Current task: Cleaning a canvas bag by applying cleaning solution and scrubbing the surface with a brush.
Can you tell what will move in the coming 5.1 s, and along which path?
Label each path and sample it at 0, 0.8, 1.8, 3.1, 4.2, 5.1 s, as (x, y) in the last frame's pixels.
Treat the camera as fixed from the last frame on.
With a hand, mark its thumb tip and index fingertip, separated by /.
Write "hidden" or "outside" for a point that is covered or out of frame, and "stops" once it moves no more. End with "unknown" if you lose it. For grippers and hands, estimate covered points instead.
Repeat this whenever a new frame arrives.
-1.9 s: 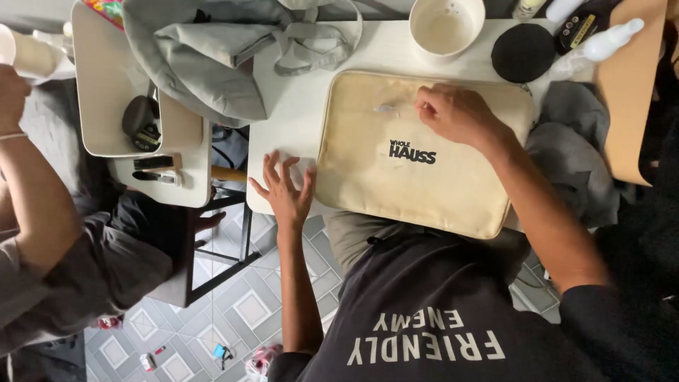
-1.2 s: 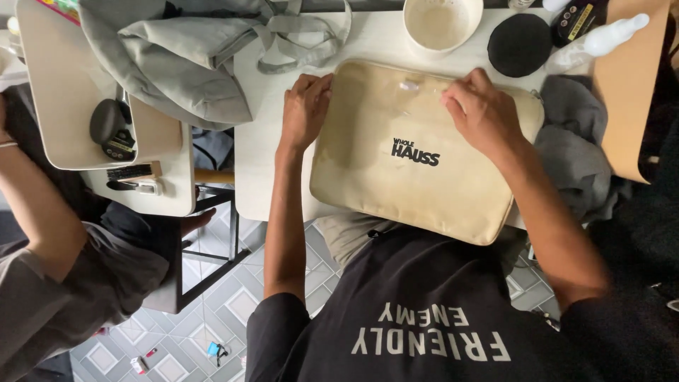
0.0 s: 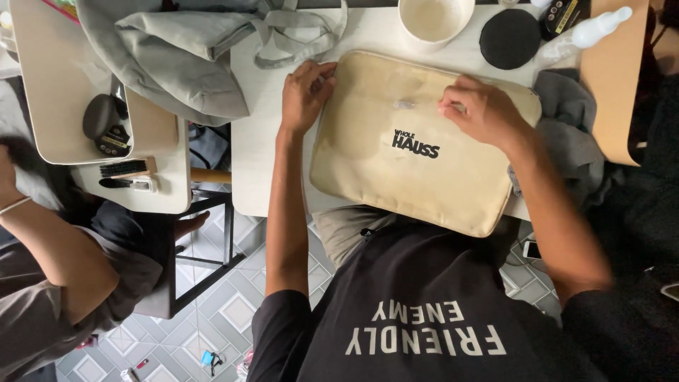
clear toothbrush with white bristles: (433, 104) (425, 91) (377, 93) (383, 92) (419, 79) (444, 84)
right hand: (445, 110)/(448, 110) (432, 99)/(440, 96) (387, 96)/(393, 96) (394, 96)/(396, 95) (428, 92)/(433, 91) (451, 97)/(457, 96)

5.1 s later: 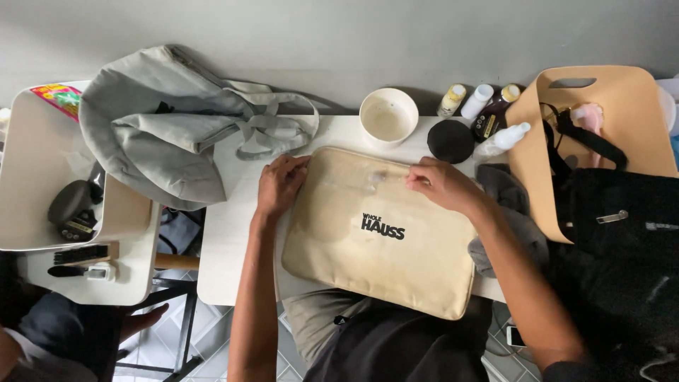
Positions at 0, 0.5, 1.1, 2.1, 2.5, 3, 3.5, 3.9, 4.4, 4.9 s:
clear toothbrush with white bristles: (404, 177) (401, 181) (398, 193) (408, 172) (396, 191) (407, 131) (416, 192) (413, 173) (404, 174) (394, 182)
right hand: (411, 188)/(416, 187) (410, 189)/(416, 188) (407, 201)/(410, 197) (418, 184)/(422, 184) (404, 198)/(410, 196) (410, 124)/(417, 135) (421, 196)/(425, 192) (417, 182)/(426, 178) (406, 179)/(417, 181) (396, 187)/(407, 184)

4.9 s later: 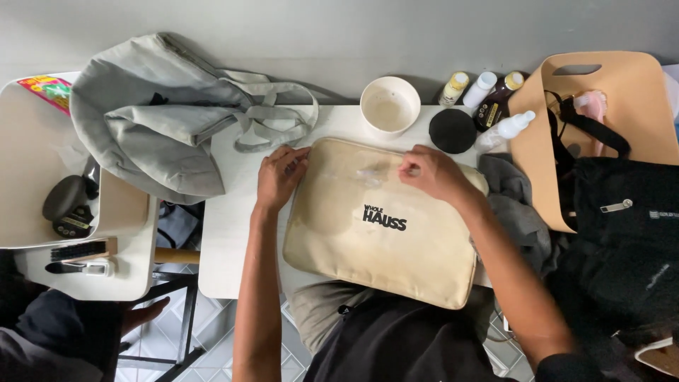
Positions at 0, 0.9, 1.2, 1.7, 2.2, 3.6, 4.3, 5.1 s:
clear toothbrush with white bristles: (396, 172) (412, 158) (413, 159) (401, 165) (403, 181) (391, 170) (343, 159) (343, 169)
left hand: (307, 162)/(309, 151) (309, 162)/(310, 151) (308, 163)/(310, 150) (304, 165)/(305, 153) (305, 160)/(304, 149) (307, 162)/(310, 150) (303, 163)/(307, 151) (286, 156)/(277, 141)
right hand: (399, 178)/(410, 174) (416, 166)/(425, 163) (416, 169)/(428, 166) (405, 172)/(416, 172) (406, 184)/(419, 185) (394, 179)/(403, 175) (349, 165)/(356, 165) (350, 172)/(356, 174)

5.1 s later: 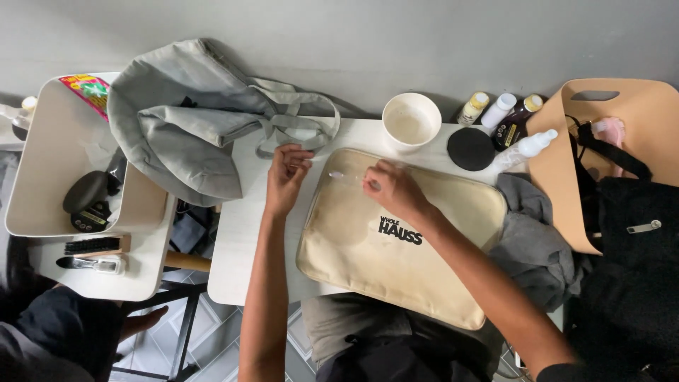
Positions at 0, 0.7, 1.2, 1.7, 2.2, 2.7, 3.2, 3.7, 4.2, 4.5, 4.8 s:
clear toothbrush with white bristles: (361, 179) (381, 184) (427, 140) (435, 144) (432, 199) (416, 201) (425, 182) (413, 179) (409, 201) (399, 198) (397, 182)
left hand: (306, 164)/(300, 149) (323, 173)/(321, 155) (327, 177)/(324, 160) (327, 180)/(324, 163) (331, 179)/(328, 164) stops
right hand: (367, 183)/(374, 185) (388, 187)/(395, 189) (429, 132)/(434, 145) (445, 148)/(447, 147) (441, 203)/(437, 199) (421, 203)/(420, 201) (430, 190)/(430, 187) (416, 187)/(417, 187) (415, 205)/(420, 205) (404, 199)/(408, 200) (399, 190)/(401, 192)

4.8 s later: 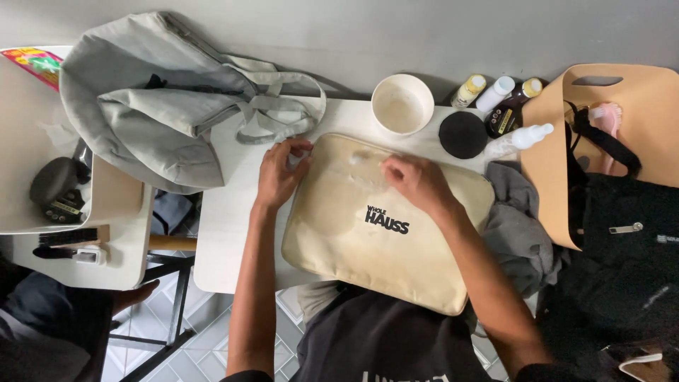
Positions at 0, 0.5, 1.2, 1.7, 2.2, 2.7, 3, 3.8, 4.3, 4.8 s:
clear toothbrush with white bristles: (384, 162) (353, 173) (374, 162) (405, 158) (409, 165) (395, 189) (417, 185) (401, 184) (406, 165) (433, 171)
right hand: (386, 171)/(388, 173) (360, 173)/(363, 176) (378, 168)/(382, 171) (410, 166)/(413, 168) (413, 175)/(411, 172) (396, 191)/(401, 197) (422, 190)/(433, 190) (404, 191)/(411, 190) (408, 176)/(419, 172) (440, 183)/(450, 174)

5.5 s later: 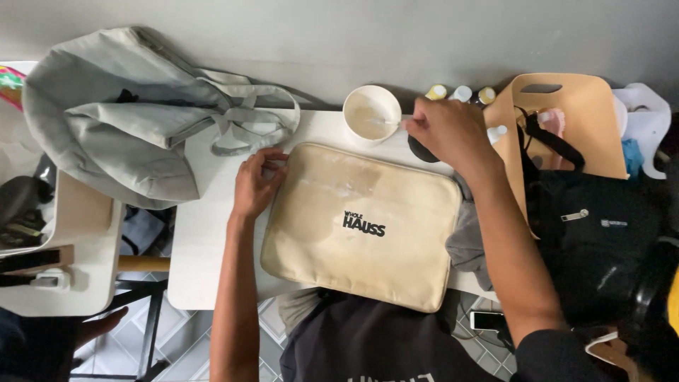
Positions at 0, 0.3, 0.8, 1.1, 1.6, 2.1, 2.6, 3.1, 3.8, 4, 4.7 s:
clear toothbrush with white bristles: (401, 123) (413, 174) (400, 193) (398, 194) (407, 191) (393, 173) (367, 163) (398, 172) (403, 210) stops
white translucent spray bottle: (495, 134) (495, 134) (495, 134) (495, 134) (495, 134) (495, 134) (495, 134) (495, 134) (495, 134) (495, 134) (478, 140)
right hand: (409, 127)/(426, 131) (419, 182)/(425, 177) (402, 197)/(413, 194) (404, 197)/(414, 194) (412, 196)/(422, 194) (395, 183)/(407, 182) (367, 171)/(380, 170) (402, 180)/(412, 178) (403, 210)/(411, 207) (444, 177)/(488, 152) (459, 146)/(509, 119)

